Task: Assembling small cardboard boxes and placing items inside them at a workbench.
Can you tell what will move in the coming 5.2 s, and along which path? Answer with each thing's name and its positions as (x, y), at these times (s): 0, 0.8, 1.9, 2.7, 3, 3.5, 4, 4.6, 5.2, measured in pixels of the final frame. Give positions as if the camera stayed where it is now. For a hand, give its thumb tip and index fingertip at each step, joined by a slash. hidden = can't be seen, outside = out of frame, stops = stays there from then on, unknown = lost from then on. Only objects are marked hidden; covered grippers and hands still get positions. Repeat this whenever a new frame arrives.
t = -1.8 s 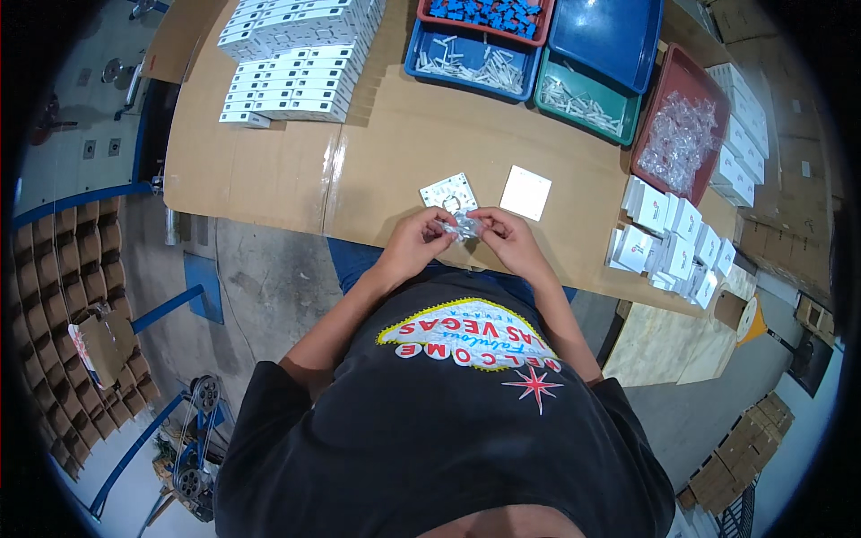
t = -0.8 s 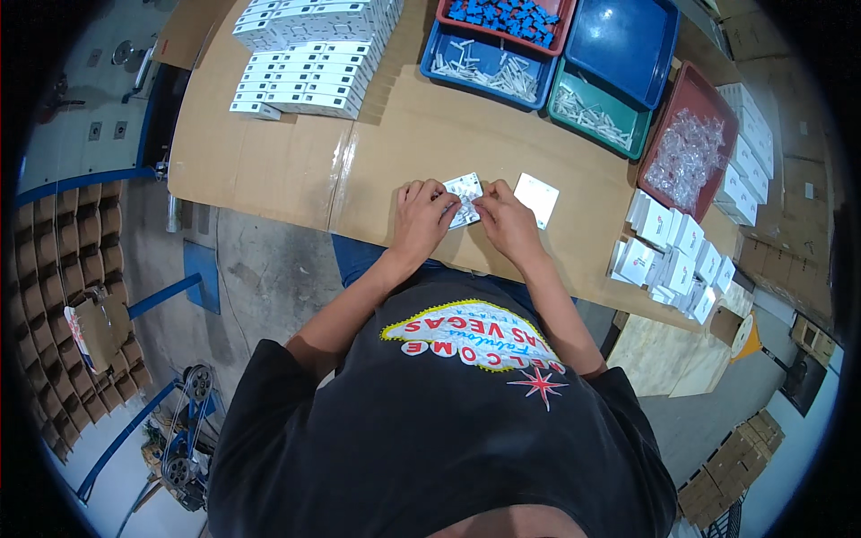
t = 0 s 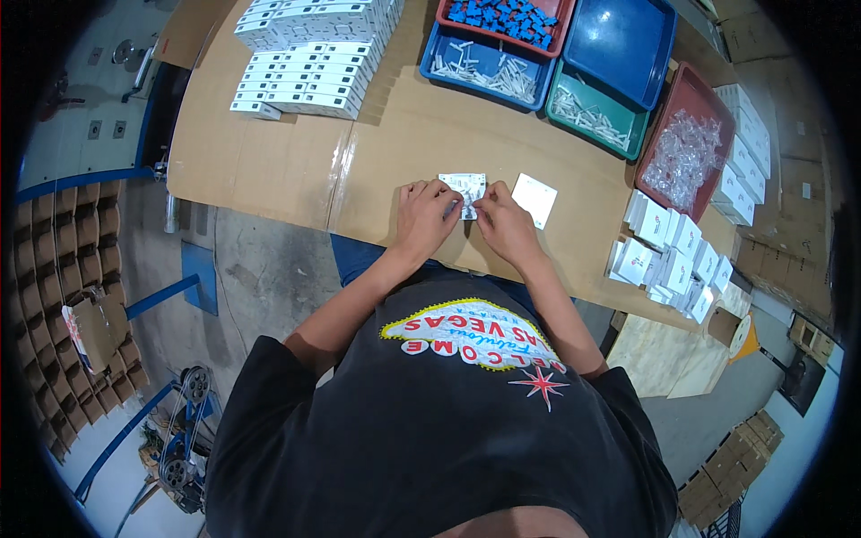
clear plastic insert: (467, 203) (465, 202) (490, 170) stops
white square box base: (463, 192) (462, 194) (484, 181) (493, 166) (493, 166) (493, 166) (493, 166) (493, 166) (482, 164)
small blue connector: hidden hidden hidden hidden hidden (531, 23) (585, 113) (589, 139) (492, 149)
left hand: (458, 207)/(457, 200) (456, 208)/(455, 200) (461, 209)/(459, 152) (475, 197)/(470, 146) (476, 197)/(470, 145) (475, 196)/(469, 147) (472, 195)/(467, 143) (470, 194)/(463, 140) (475, 190)/(467, 139)
right hand: (481, 214)/(478, 208) (479, 210)/(479, 199) (499, 195)/(501, 186) (502, 16)/(501, 6) (496, 10)/(490, 2) (539, 31)/(537, 20) (602, 122)/(582, 96) (609, 155)/(586, 111) (494, 160)/(495, 138)

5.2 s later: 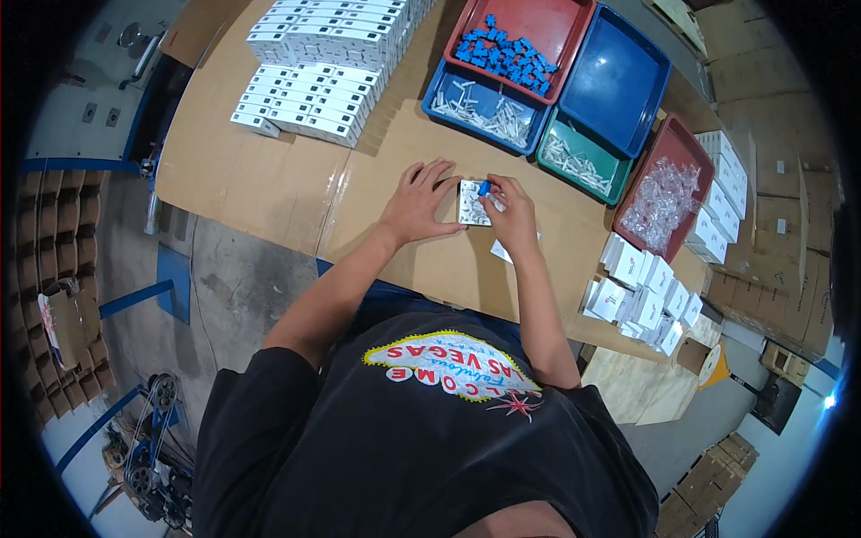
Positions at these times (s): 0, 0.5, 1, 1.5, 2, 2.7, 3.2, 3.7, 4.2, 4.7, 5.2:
clear plastic insert: (472, 207) (472, 207) (472, 207) (472, 207) (472, 207) (472, 207) (472, 207) (473, 195) (462, 233) (479, 229) (482, 231)
white square box base: (474, 203) (471, 201) (470, 202) (470, 202) (470, 201) (470, 202) (482, 201) (473, 192) (463, 230) (481, 226) (483, 228)
white square lid with logo: (503, 249) (503, 249) (503, 249) (503, 249) (503, 249) (503, 249) (503, 249) (533, 242) (559, 258) (567, 248) (572, 235)
small blue connector: (483, 188) (471, 187) (471, 188) (470, 189) (469, 188) (469, 186) (467, 186) (456, 172) (441, 207) (457, 198) (463, 200)
right hand: (483, 199)/(486, 178) (475, 198)/(471, 179) (474, 199)/(468, 179) (474, 199)/(469, 180) (472, 198)/(469, 179) (469, 196)/(468, 179) (538, 236)/(549, 238) (545, 240)/(550, 237) (561, 234)/(556, 221) (583, 236)/(565, 218) (614, 229)/(568, 194)

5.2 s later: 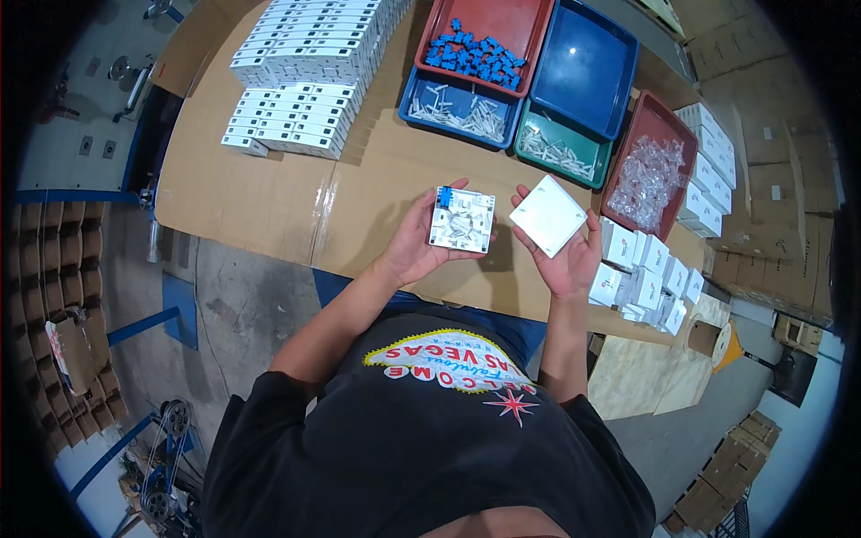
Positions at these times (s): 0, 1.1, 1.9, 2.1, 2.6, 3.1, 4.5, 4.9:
white square box base: (461, 219) (456, 220) (458, 222) (459, 222) (458, 227) (460, 224) (470, 234) (470, 217)
white square lid with logo: (549, 215) (472, 229) (470, 229) (470, 229) (465, 232) (462, 227) (470, 248) (446, 220)
left hand: (433, 188)/(470, 182) (449, 197)/(481, 202) (450, 199)/(483, 205) (456, 207)/(480, 205) (459, 221)/(464, 206) (448, 215)/(454, 204) (450, 255)/(461, 223) (443, 215)/(451, 200)
right hand: (596, 208)/(546, 181) (449, 257)/(476, 196) (450, 257)/(472, 197) (450, 258)/(472, 196) (450, 256)/(476, 196) (473, 244)/(467, 232) (486, 255)/(492, 222) (455, 256)/(483, 205)

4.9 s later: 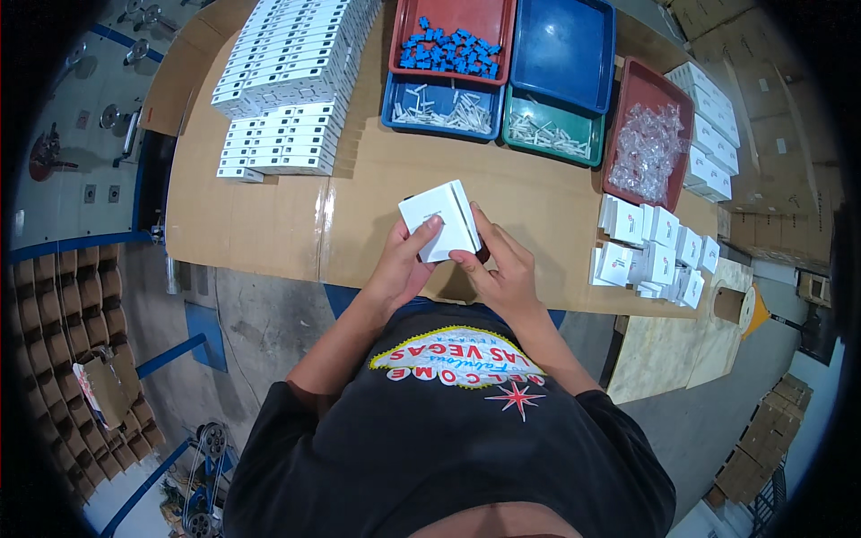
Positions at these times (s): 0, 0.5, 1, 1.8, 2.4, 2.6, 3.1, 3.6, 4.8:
white square box base: (460, 217) (450, 205) (449, 207) (433, 240) (435, 240) (432, 239) (434, 240) (434, 239) (444, 239)
white square lid with logo: (436, 223) (431, 218) (432, 221) (455, 239) (459, 238) (455, 239) stops
left hand: (433, 218)/(442, 201) (427, 203)/(450, 192) (428, 209)/(444, 201) (410, 197)/(453, 181) (407, 200)/(460, 189) (411, 199)/(460, 187) (416, 200)/(459, 188) (418, 202)/(462, 195) (416, 205)/(464, 206)
right hand: (450, 257)/(470, 203) (444, 238)/(465, 193) (457, 233)/(465, 195) (455, 276)/(455, 200) (459, 275)/(462, 202) (456, 277)/(459, 203) (452, 278)/(455, 204) stops

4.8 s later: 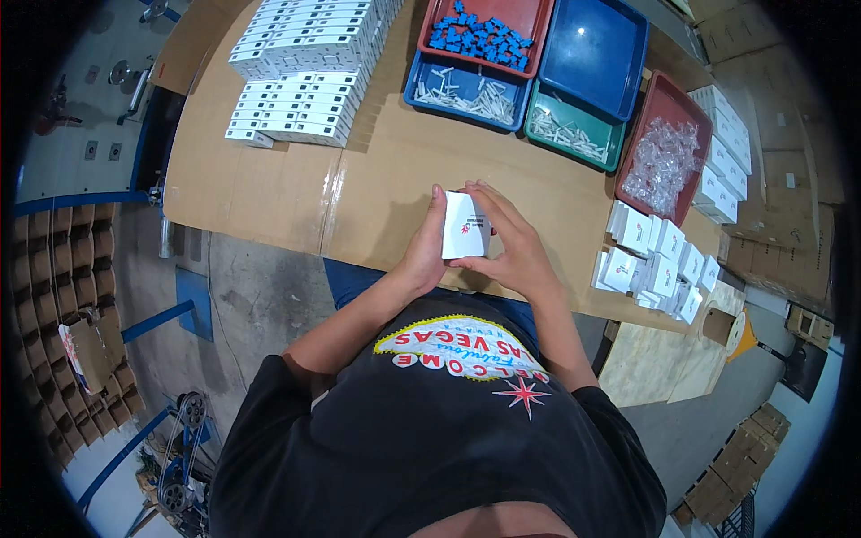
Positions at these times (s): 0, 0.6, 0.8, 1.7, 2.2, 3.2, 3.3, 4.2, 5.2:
white square box base: (457, 223) (468, 215) (472, 209) (478, 215) (479, 220) (480, 228) (476, 210) (484, 215) (325, 68)
white square lid with logo: (465, 225) (469, 217) (470, 219) (475, 230) (478, 232) (479, 238) (472, 227) (480, 220) (325, 73)
left hand: (433, 186)/(480, 193) (464, 214)/(469, 202) (458, 213)/(464, 199) (457, 234)/(462, 214) (461, 240)/(466, 216) (461, 238)/(460, 214) (462, 228)/(460, 204) (453, 216)/(450, 192) (407, 206)/(400, 203)
right hand: (457, 265)/(469, 189) (461, 248)/(489, 179) (473, 239)/(488, 205) (483, 236)/(490, 202) (489, 236)/(490, 211) (484, 241)/(490, 217) (482, 227)/(486, 208) (472, 233)/(484, 198) (330, 73)/(339, 44)

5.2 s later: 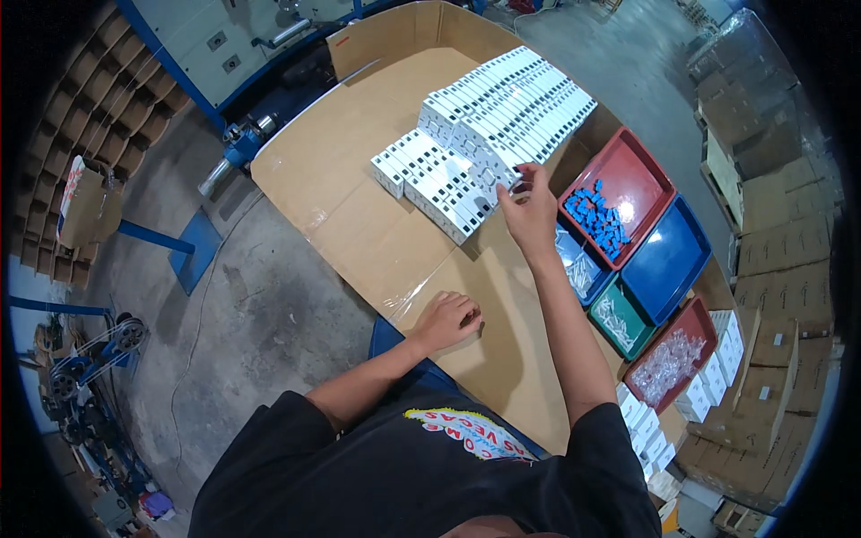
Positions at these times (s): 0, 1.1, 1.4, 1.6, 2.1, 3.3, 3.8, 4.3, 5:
white square box base: (504, 182) (475, 141) (475, 140) (476, 140) (474, 143) hidden hidden hidden hidden
white square lid with logo: (502, 186) (468, 148) (469, 147) (469, 147) (470, 149) hidden hidden hidden hidden
white square box with logo: (630, 409) (630, 409) (630, 409) (630, 409) (630, 409) (630, 409) (630, 409) (627, 407) (633, 391)
left hand: (478, 320)/(473, 314) (481, 320)/(475, 314) (480, 320)/(476, 314) (480, 320)/(476, 314) (478, 320)/(473, 315) (460, 305)/(459, 300) stops
right hand: (502, 186)/(522, 169) (479, 161)/(486, 146) (479, 160)/(487, 146) (479, 159)/(489, 146) (486, 190)/(497, 184) (560, 388)/(560, 389) (606, 420)/(634, 394) (602, 413)/(628, 389) (605, 398)/(637, 378)

